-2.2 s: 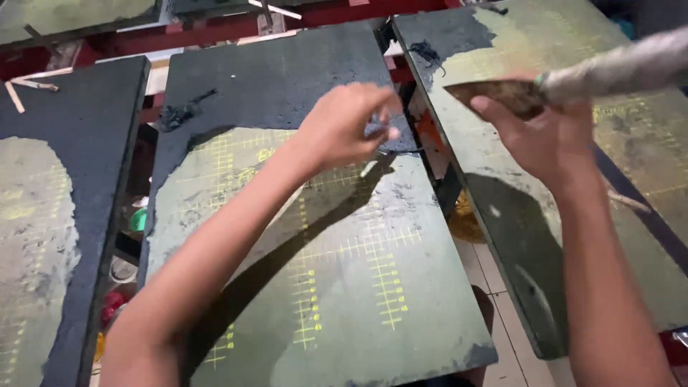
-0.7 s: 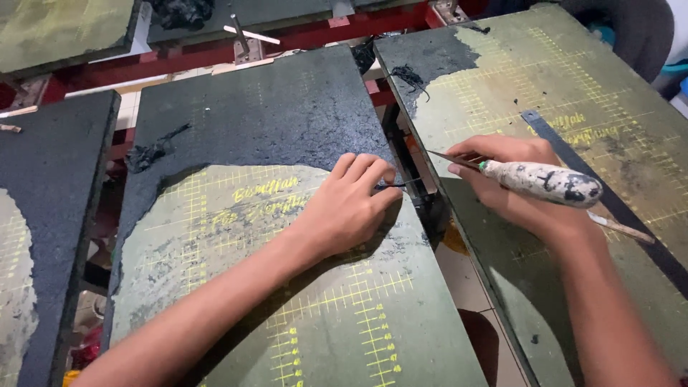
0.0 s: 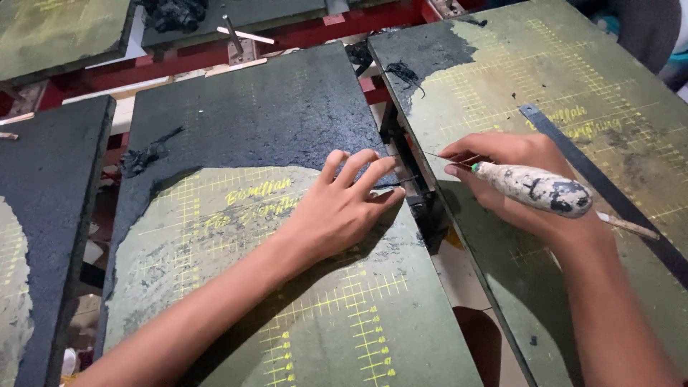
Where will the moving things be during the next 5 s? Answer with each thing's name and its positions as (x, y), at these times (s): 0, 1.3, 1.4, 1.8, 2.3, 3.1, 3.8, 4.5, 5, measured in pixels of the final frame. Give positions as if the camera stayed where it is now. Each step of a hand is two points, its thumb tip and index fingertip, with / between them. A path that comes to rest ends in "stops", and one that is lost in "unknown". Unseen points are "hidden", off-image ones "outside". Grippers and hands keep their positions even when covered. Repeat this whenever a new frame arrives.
metal scraper with paint-stained white handle: (503, 178) (490, 179) (491, 179) (496, 172) (539, 149) (514, 162) (382, 237) (428, 192) (373, 242)
left hand: (380, 202)/(396, 191) (399, 197)/(406, 193) (395, 193)/(404, 195) (397, 180)/(401, 194) (391, 186)/(398, 189) (326, 134)/(307, 156) (317, 207)/(336, 172) (344, 220)/(345, 182) (350, 210)/(346, 196)
right hand: (451, 169)/(444, 160) (449, 180)/(443, 172) (448, 181)/(443, 173) (460, 178)/(451, 177) (482, 163)/(479, 159) (460, 174)/(454, 166) (387, 206)/(371, 212) (385, 206)/(387, 212) (390, 206)/(377, 203)

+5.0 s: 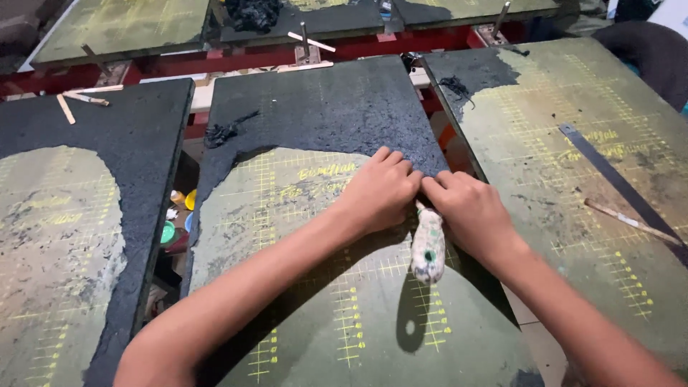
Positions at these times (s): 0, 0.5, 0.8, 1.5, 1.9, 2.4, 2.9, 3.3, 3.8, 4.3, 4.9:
metal scraper with paint-stained white handle: (428, 228) (432, 236) (438, 250) (436, 222) (461, 209) (440, 223) (456, 186) (439, 209) (443, 210) (473, 178) (454, 195)
left hand: (409, 199)/(408, 185) (416, 188)/(412, 188) (418, 193)/(411, 198) (425, 175)/(413, 179) (429, 184)/(429, 186) (431, 180)/(417, 187) (425, 176)/(423, 179) (416, 191)/(417, 195) (414, 186)/(417, 185) (428, 178)/(432, 180) (425, 189)/(429, 181)
right hand: (447, 198)/(435, 194) (447, 207)/(435, 203) (445, 207)/(433, 204) (443, 197)/(441, 197) (452, 202)/(446, 199) (455, 191)/(442, 192) (461, 197)/(447, 176) (449, 209)/(441, 201) (437, 192)/(435, 193) (469, 204)/(465, 184) (456, 190)/(459, 194)

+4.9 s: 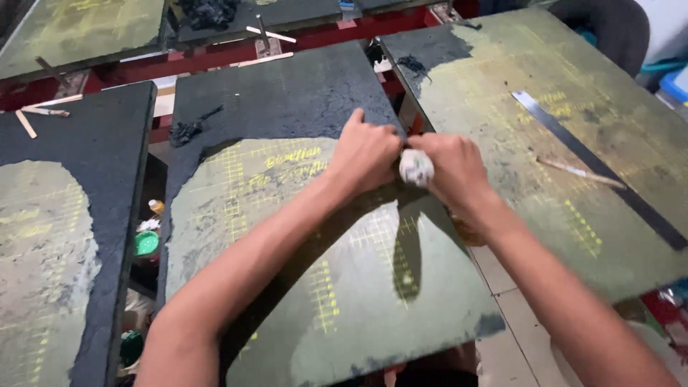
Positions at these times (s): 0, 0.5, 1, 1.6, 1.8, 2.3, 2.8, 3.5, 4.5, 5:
metal scraper with paint-stained white handle: (414, 163) (404, 158) (396, 150) (390, 144) (384, 179) (382, 129) (368, 164) (357, 119) (339, 121) (334, 103)
left hand: (387, 161)/(390, 153) (378, 174)/(378, 158) (372, 162)/(378, 145) (364, 161)/(361, 156) (364, 156)/(364, 149) (360, 133)/(356, 134) (348, 157)/(350, 151) (322, 136)/(325, 143) (328, 140)/(319, 136) (319, 129)/(320, 124)
right hand: (414, 158)/(417, 161) (422, 175)/(411, 159) (406, 153)/(399, 155) (402, 157)/(412, 161) (387, 168)/(384, 160) (400, 150)/(399, 147) (382, 160)/(374, 155) (376, 137)/(378, 140) (360, 141)/(349, 147) (345, 133)/(357, 124)

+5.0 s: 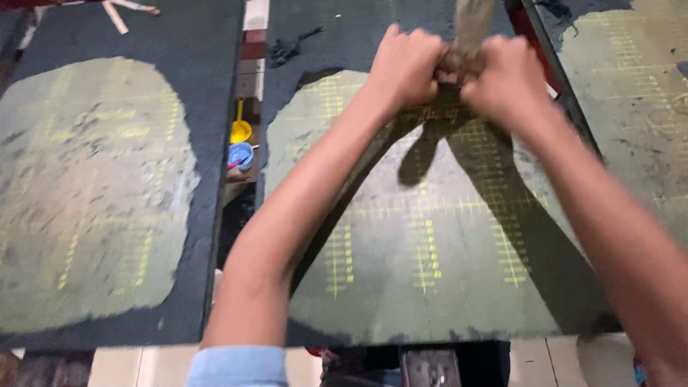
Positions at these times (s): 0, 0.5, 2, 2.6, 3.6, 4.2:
metal scraper with paint-stained white handle: (464, 45) (423, 54) (456, 58) (327, 118) (318, 127) (320, 121)
left hand: (434, 74)/(436, 69) (395, 84)/(393, 71) (373, 55)/(368, 55) (286, 119)/(279, 124) (245, 132)/(214, 141) (232, 138)/(252, 142)
right hand: (468, 84)/(484, 76) (430, 79)/(444, 82) (404, 58)/(401, 62) (319, 156)/(305, 126) (300, 159)/(277, 143) (289, 163)/(279, 146)

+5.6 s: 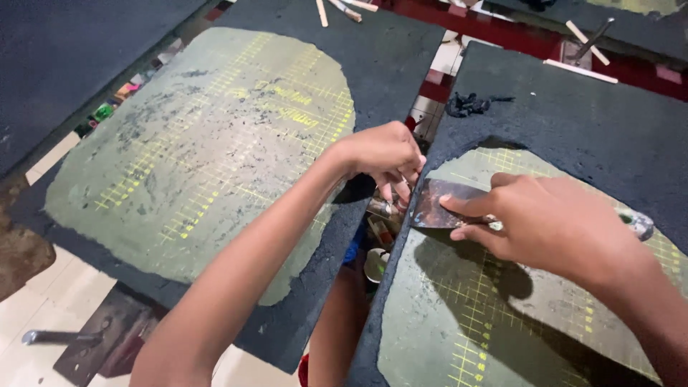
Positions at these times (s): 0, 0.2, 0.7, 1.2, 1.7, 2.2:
metal scraper with paint-stained white handle: (516, 213) (516, 214) (514, 216) (511, 214) (542, 203) (523, 198)
left hand: (412, 168)/(413, 183) (423, 166)/(411, 179) (432, 160)/(412, 175) (433, 157)/(415, 176) (421, 169)/(416, 184) (416, 167)/(421, 175)
right hand: (456, 236)/(443, 208) (456, 237)/(444, 206) (452, 238)/(442, 208) (451, 238)/(440, 207) (476, 224)/(464, 191) (458, 218)/(445, 192)

